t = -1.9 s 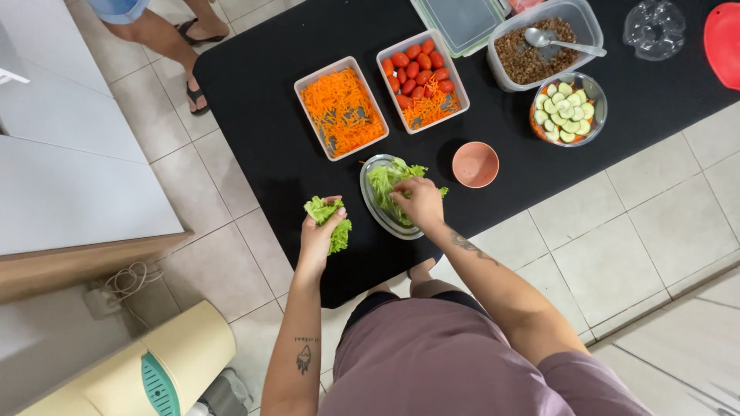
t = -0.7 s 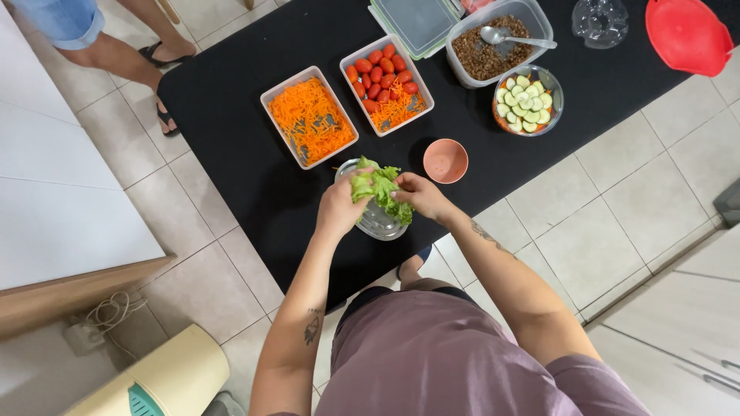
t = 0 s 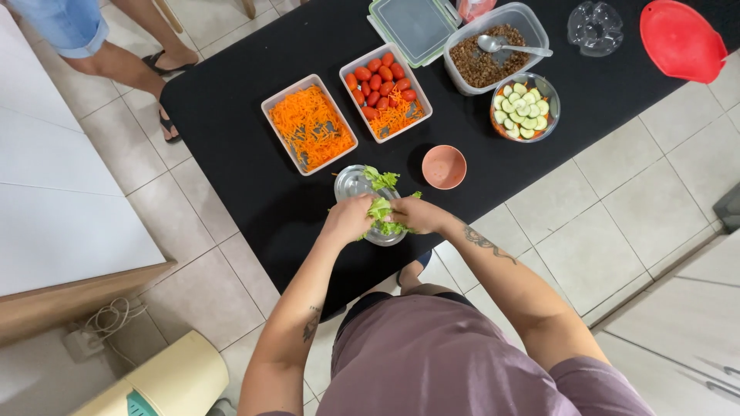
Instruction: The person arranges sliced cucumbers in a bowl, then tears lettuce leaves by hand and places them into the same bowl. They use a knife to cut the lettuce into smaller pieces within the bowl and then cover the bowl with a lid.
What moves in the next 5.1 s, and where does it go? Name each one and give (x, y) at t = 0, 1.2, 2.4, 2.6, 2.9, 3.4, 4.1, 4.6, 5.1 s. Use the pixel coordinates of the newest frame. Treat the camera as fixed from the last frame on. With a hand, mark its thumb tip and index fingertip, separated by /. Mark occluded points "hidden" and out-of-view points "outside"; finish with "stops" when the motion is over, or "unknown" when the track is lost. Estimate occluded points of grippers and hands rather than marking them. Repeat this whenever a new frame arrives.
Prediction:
bunch of green lettuce leaves: (383, 215) (367, 202) (377, 199) (379, 197) (375, 191) (350, 193) (319, 245) (338, 217) (360, 202)
small loose lettuce pieces: (380, 178) (380, 178) (380, 178) (380, 178) (380, 178) (380, 178) (361, 176) (371, 177) (380, 174)
left hand: (373, 214)/(376, 199) (358, 202)/(362, 183) (367, 172)/(357, 176) (372, 182)/(358, 165) (363, 170)/(346, 164) (350, 165)/(342, 171) (321, 219)/(315, 224) (348, 191)/(337, 190) (358, 172)/(359, 169)
right hand: (383, 215)/(393, 220) (411, 205)/(414, 213) (380, 200)/(379, 193) (383, 198)/(386, 187) (376, 202)/(379, 185) (360, 217)/(378, 187) (372, 185)/(374, 170) (382, 187)/(384, 183) (378, 197)/(381, 184)

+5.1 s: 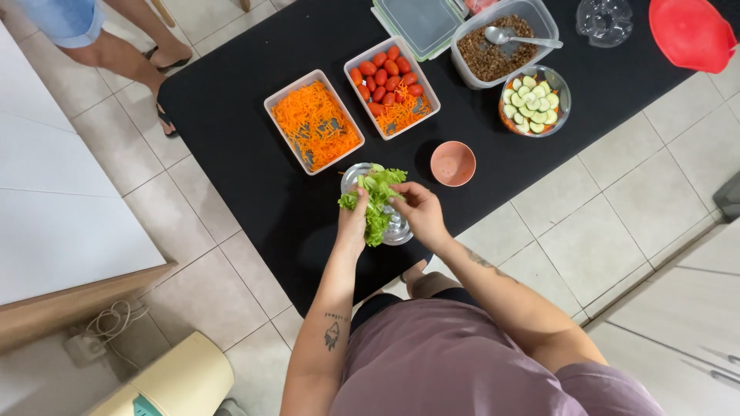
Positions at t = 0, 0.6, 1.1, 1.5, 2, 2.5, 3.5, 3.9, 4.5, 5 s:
bunch of green lettuce leaves: (370, 206) (359, 212) (346, 234) (332, 247) (332, 248) (341, 229) (312, 272) (295, 270) (343, 241) (316, 279)
small loose lettuce pieces: (390, 177) (390, 177) (390, 177) (387, 179) (378, 174) (380, 189) (384, 217) (383, 210) stops
left hand: (369, 176)/(368, 171) (363, 193)/(369, 178) (359, 210)/(356, 210) (342, 223)/(342, 230) (341, 225)/(338, 227) (344, 196)/(332, 207) (319, 244)/(308, 250) (298, 243)/(298, 250) (359, 219)/(350, 233) (322, 252)/(321, 269)
right hand: (388, 201)/(391, 187) (380, 207)/(377, 185) (371, 236)/(372, 222) (395, 189)/(396, 169) (386, 189)/(390, 181) (353, 217)/(351, 212) (387, 164)/(390, 160) (386, 208)/(375, 186) (436, 227)/(427, 211) (468, 247)/(464, 243)

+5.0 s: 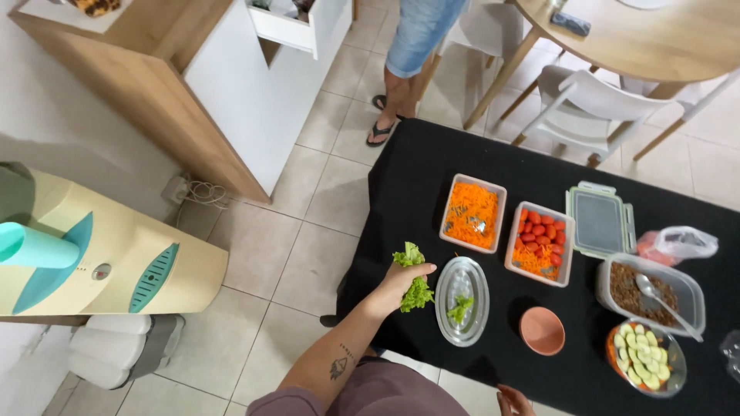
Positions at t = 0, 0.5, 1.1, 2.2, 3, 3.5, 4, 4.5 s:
bunch of green lettuce leaves: (413, 277) (362, 242) (373, 249) (265, 234) (243, 117) (221, 69) (231, 30) (305, 115)
left hand: (435, 266)/(422, 275) (381, 229)/(374, 230) (393, 239)/(385, 241) (285, 225)/(284, 217) (262, 107)/(260, 105) (239, 63)/(236, 63) (251, 26)/(248, 26) (314, 129)/(319, 126)
right hand: (499, 393)/(498, 388) (475, 344)/(475, 338) (464, 377)/(464, 372) (358, 370)/(359, 365) (334, 187)/(335, 187) outside (262, 12)/(261, 16) (307, 189)/(313, 189)

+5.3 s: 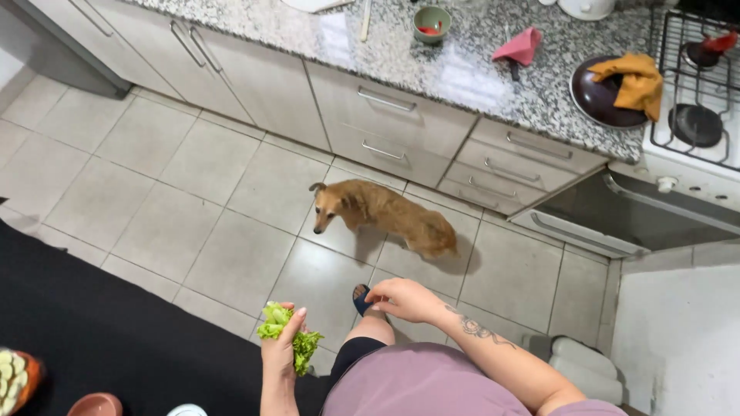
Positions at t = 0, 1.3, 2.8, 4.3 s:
bunch of green lettuce leaves: (290, 336) (217, 237) outside outside
small knife with pale handle: (365, 21) hidden outside outside
left hand: (303, 310)/(292, 305) (215, 211)/(215, 229) outside outside
right hand: (376, 304)/(369, 303) outside/(354, 2) outside outside

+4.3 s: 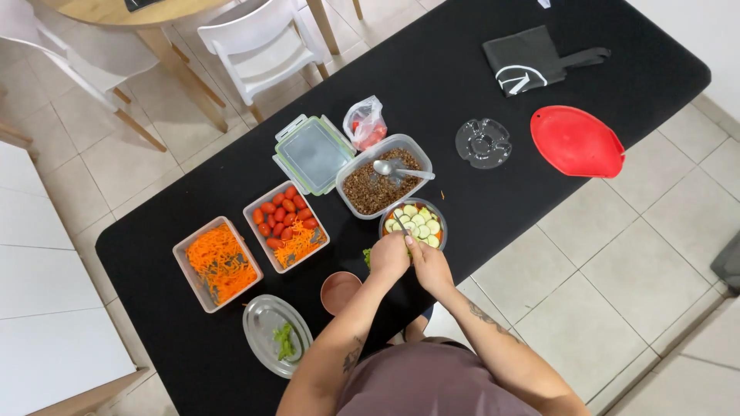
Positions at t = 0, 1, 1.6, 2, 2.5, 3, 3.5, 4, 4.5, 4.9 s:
bunch of green lettuce leaves: (379, 254) (392, 252) (404, 249) (401, 248) (372, 255) (392, 252) (404, 246) (399, 251) (388, 248) (374, 255)
small knife with pale handle: (405, 233) (417, 229) (410, 228) (415, 234) (420, 241) (403, 232) (404, 223) (400, 228) (419, 241) (426, 249)
left hand: (405, 250)/(405, 247) (404, 257)/(398, 242) (412, 247)/(412, 238) (406, 248)/(401, 229) (396, 251)/(385, 242) (411, 255)/(402, 240) (411, 240)/(407, 234) (405, 241)/(399, 227) (403, 260)/(393, 229) (395, 247)/(384, 252)
right hand: (406, 237)/(406, 258) (418, 236)/(420, 255) (411, 240)/(414, 254) (412, 233)/(409, 255) (429, 221)/(420, 253) (388, 258)/(411, 251) (406, 238)/(414, 251) (405, 234)/(404, 253) (420, 226)/(420, 253) (437, 214)/(415, 254)

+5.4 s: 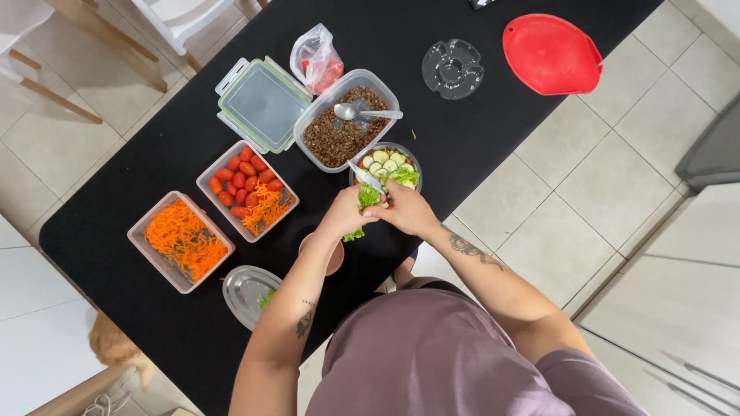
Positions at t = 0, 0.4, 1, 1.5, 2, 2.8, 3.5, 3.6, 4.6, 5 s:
bunch of green lettuce leaves: (364, 206) (371, 197) (369, 191) (345, 202) (360, 207) (370, 197) (355, 205) (357, 203) (380, 197) (371, 195)
small knife with pale handle: (372, 181) (370, 173) (364, 175) (391, 194) (375, 185) (361, 181) (400, 209) (400, 208) (371, 172) (383, 188)
left hand: (387, 213)/(377, 201) (385, 200)/(377, 194) (372, 184)/(366, 190) (363, 206)/(345, 180) (377, 210)/(365, 188) (378, 186)/(374, 191) (372, 198)/(361, 193) (375, 197)/(364, 193) (384, 183)/(376, 185) (384, 200)/(367, 187)
right hand: (363, 213)/(384, 202) (369, 196)/(387, 199) (372, 187)/(381, 209) (393, 166)/(392, 199) (363, 217)/(381, 207) (371, 193)/(383, 210) (400, 162)/(387, 204) (392, 172)/(386, 206) (379, 190)/(392, 194) (388, 172)/(390, 201)

